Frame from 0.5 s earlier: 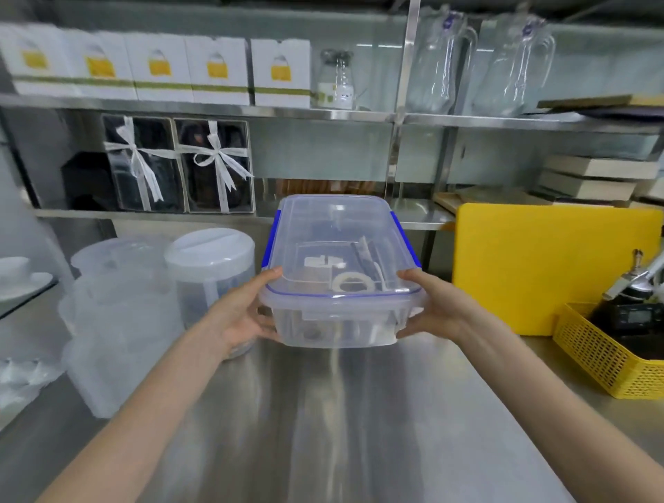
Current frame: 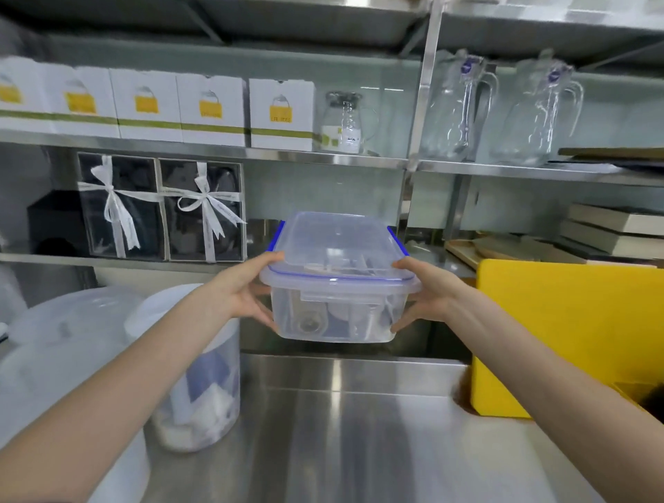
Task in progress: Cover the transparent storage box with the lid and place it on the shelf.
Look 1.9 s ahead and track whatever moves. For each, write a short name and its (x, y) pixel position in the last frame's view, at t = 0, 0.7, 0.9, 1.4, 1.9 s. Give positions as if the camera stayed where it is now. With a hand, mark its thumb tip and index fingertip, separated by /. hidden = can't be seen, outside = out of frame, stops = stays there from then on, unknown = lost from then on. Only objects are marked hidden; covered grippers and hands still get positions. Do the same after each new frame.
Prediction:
transparent storage box with blue-clipped lid: (338, 278) (340, 248) (339, 245) (339, 244) (341, 240)
left hand: (288, 259)/(289, 266) (306, 229)/(304, 234) (309, 220)/(307, 230) (311, 218)/(313, 228) (308, 209)/(298, 217)
right hand: (385, 267)/(390, 270) (376, 236)/(376, 240) (372, 226)/(376, 233) (374, 220)/(379, 227) (372, 211)/(380, 221)

